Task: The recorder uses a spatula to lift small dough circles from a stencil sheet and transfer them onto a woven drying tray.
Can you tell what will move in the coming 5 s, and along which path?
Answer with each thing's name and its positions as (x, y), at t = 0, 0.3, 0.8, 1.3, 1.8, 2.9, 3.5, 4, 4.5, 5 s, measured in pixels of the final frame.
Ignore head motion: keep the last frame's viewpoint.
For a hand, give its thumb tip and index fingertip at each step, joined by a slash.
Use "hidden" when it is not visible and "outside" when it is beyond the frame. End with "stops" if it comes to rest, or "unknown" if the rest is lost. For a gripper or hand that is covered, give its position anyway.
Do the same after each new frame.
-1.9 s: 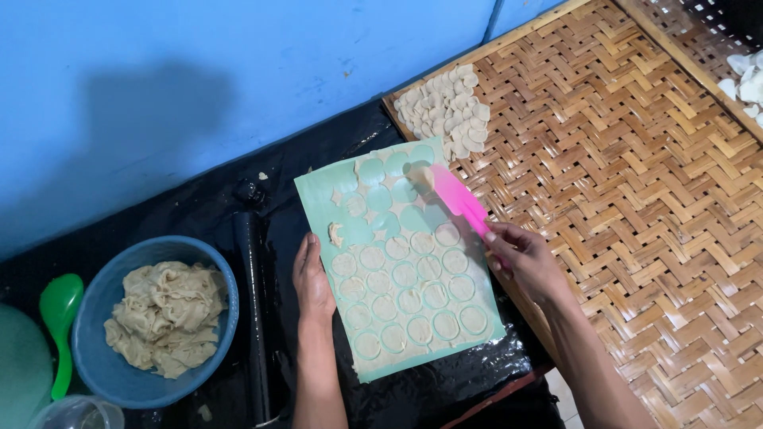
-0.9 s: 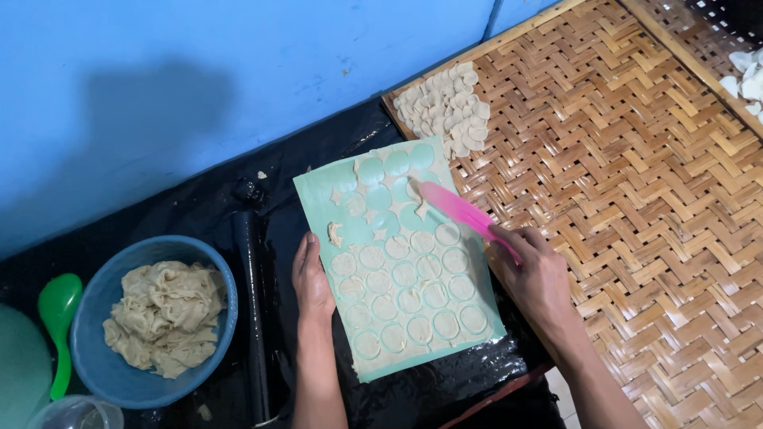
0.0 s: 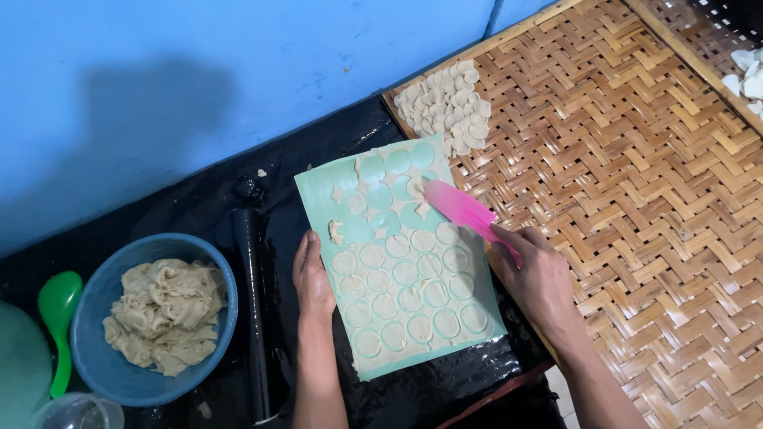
pink plastic spatula: (470, 214) (479, 212) (463, 206) (461, 205) (456, 206) (460, 210) (455, 214) (415, 234) (478, 215) (453, 215)
right hand: (495, 251)/(494, 230) (501, 248)/(502, 230) (486, 235)/(489, 224) (486, 228)/(487, 215) (489, 235)/(478, 231) (483, 243)/(480, 229) (489, 244)/(482, 224) (465, 265)/(449, 241) (497, 249)/(498, 231) (481, 246)/(476, 238)

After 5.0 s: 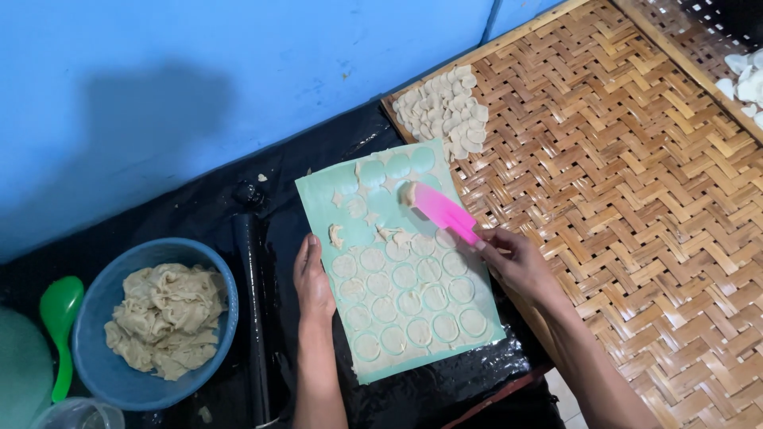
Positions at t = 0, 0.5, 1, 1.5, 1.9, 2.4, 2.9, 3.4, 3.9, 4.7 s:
pink plastic spatula: (451, 217) (500, 160) (510, 75) (519, 76) (469, 201) (486, 233) (479, 238) (507, 177) (514, 103) (491, 190)
small dough circle: (409, 193) (478, 129) (474, 55) (477, 67) stops
small dough circle: (447, 238) (447, 238) (447, 238) (447, 238) (447, 238) (447, 238) (433, 223) (472, 151) (484, 82) hidden
left hand: (311, 238)/(327, 224) (315, 236)/(332, 224) (315, 232)/(329, 220) (315, 234)/(330, 221) (301, 239)/(315, 225) (297, 239)/(313, 227) (298, 241)/(311, 226) (299, 239)/(314, 225) (304, 237)/(319, 223) (316, 245)/(327, 226)
right hand: (478, 247)/(474, 239) (519, 199)/(514, 192) (523, 103)/(528, 99) (531, 103)/(535, 92) (500, 234)/(499, 215) (512, 261)/(513, 245) (506, 264)/(508, 252) (526, 212)/(527, 201) (526, 127)/(531, 117) (513, 227)/(516, 206)

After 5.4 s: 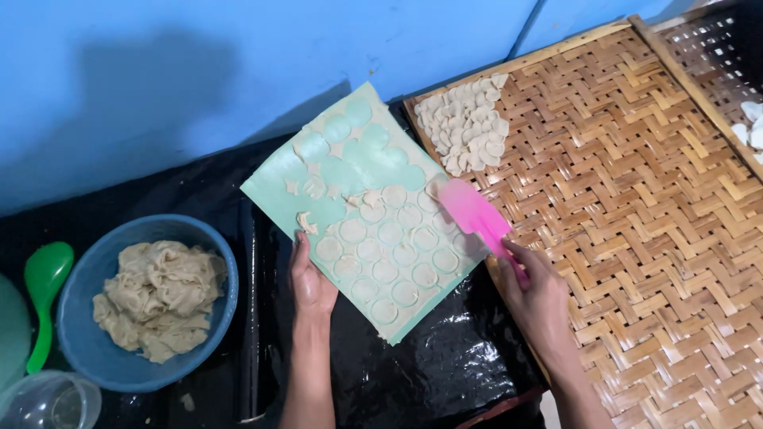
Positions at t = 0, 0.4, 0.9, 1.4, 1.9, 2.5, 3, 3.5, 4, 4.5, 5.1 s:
pink plastic spatula: (480, 219) (489, 222) (476, 219) (468, 186) (471, 199) (483, 196) (483, 211) (472, 216) (527, 154) (542, 119) (508, 159)
small dough circle: (429, 201) (429, 201) (429, 201) (429, 201) (429, 201) (429, 201) (429, 201) (429, 200) (501, 127) (511, 96) (507, 100)
right hand: (503, 261)/(508, 243) (507, 258)/(516, 244) (500, 252)/(506, 242) (490, 220)/(495, 205) (494, 230)/(498, 218) (504, 230)/(507, 215) (506, 242)/(510, 228) (502, 246)/(502, 233) (541, 194)/(541, 185) (555, 149)/(557, 144) (534, 200)/(534, 179)

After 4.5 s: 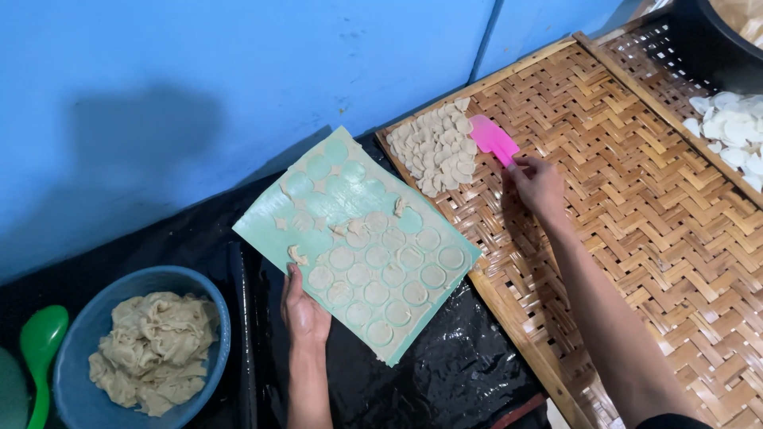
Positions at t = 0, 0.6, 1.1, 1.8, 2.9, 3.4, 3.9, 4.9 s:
pink plastic spatula: (497, 142) (469, 182) (473, 245) (462, 251) (453, 223) (486, 235) (450, 240) (473, 246)
small dough circle: (428, 240) (428, 240) (428, 240) (421, 243) (411, 210) (420, 236) stops
right hand: (512, 168)/(514, 163) (498, 217)/(495, 198) (502, 279)/(503, 260) (498, 281)/(496, 270) (491, 257)/(483, 248) (505, 271)/(509, 253) (476, 268)/(481, 252) (501, 273)/(504, 261)

